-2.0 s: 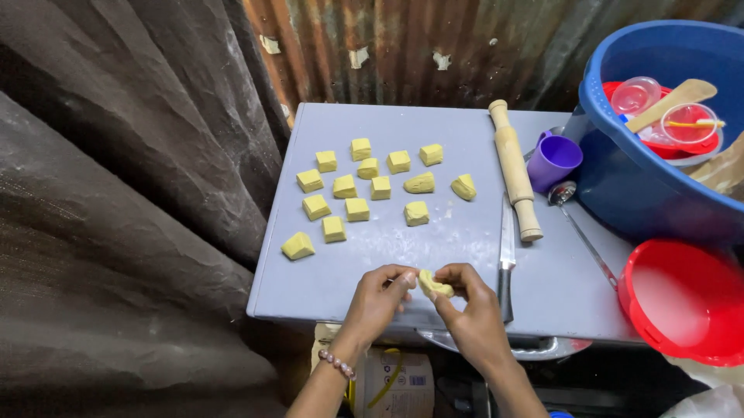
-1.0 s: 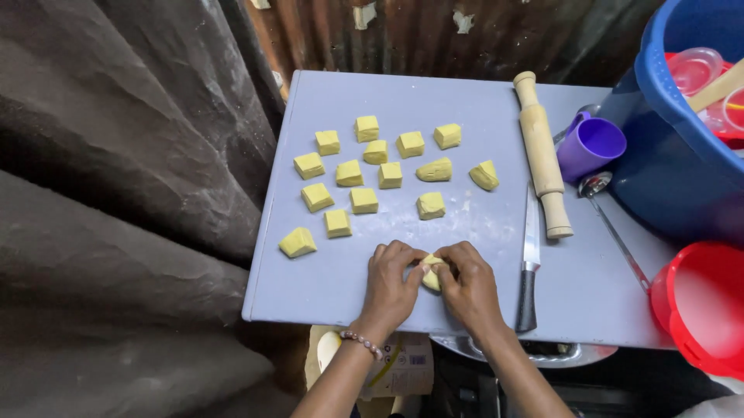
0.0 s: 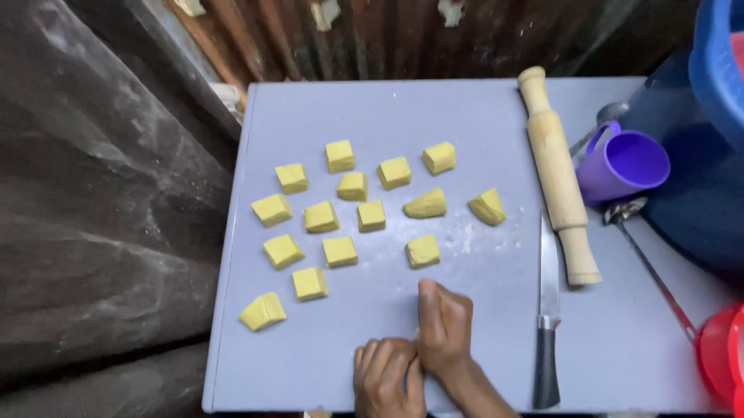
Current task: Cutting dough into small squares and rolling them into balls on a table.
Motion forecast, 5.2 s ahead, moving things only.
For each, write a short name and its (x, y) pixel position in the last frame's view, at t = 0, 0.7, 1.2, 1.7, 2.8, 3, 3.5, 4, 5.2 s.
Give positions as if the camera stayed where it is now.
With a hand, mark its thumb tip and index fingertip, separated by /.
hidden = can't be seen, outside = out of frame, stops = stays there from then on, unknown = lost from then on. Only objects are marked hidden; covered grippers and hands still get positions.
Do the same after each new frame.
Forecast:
kneaded yellow dough lump: hidden hidden hidden (434, 345) (456, 335) (468, 330) (472, 345) hidden hidden
left hand: (416, 353)/(418, 359) (421, 366)/(423, 359) (433, 367)/(430, 369) (435, 359)/(432, 356) (452, 351)/(438, 356) (462, 354)/(452, 326) (463, 351)/(458, 327) (458, 349)/(456, 338) (477, 364)/(463, 335)
right hand: (428, 283)/(438, 322) (431, 336)/(437, 373) (439, 294)/(449, 350) (435, 282)/(449, 322) (469, 262)/(480, 308) (498, 240)/(495, 274) (457, 259)/(454, 304) (466, 326)/(469, 380) (472, 294)/(499, 331)

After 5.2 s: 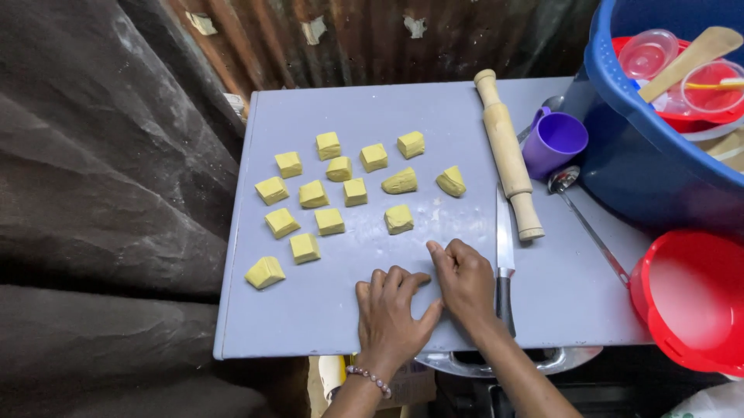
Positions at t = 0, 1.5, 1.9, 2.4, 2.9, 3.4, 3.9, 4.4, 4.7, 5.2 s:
kneaded yellow dough lump: hidden (430, 275) (442, 290) (437, 271) (436, 273) (424, 272) (424, 267) (443, 271) (444, 265) (446, 255)
left hand: (439, 301)/(428, 281) (421, 280)/(420, 262) (419, 290)/(413, 297) (436, 285)/(426, 279) (435, 287)/(425, 278) (431, 283)/(419, 274) (421, 281)/(421, 282) (426, 277)/(422, 279) (425, 282)/(422, 279) (420, 285)/(423, 282)
right hand: (433, 245)/(456, 274) (410, 211)/(420, 248) (426, 282)/(435, 314) (408, 183)/(412, 172) (429, 189)/(407, 174) (419, 208)/(415, 238) (434, 242)/(441, 276) (447, 266)/(439, 236) (437, 288)/(427, 272) (441, 263)/(433, 254)

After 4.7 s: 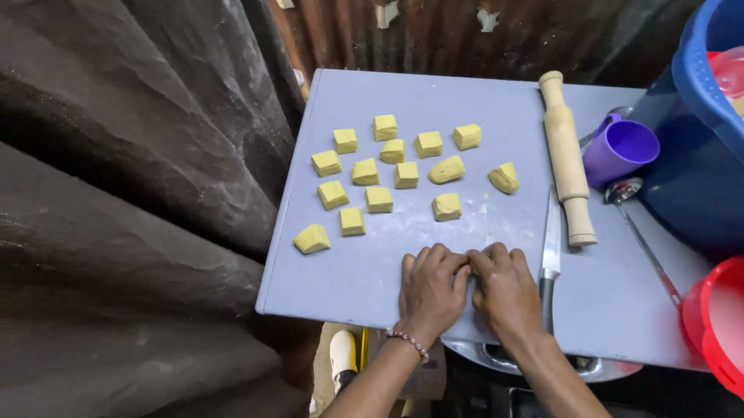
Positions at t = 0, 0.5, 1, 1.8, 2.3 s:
kneaded yellow dough lump: (493, 253) (496, 242) (484, 222) (479, 223) (476, 223)
rough yellow dough cube: (446, 207) (446, 207) (446, 207) (446, 207) (416, 227)
left hand: (470, 267)/(466, 265) (464, 270)/(466, 267) (462, 270)/(467, 269) (308, 231)/(299, 214) (327, 247)/(314, 230)
right hand: (478, 277)/(469, 260) (488, 251)/(480, 242) (496, 234)/(484, 212) (465, 202)/(469, 183) (410, 229)/(414, 219)

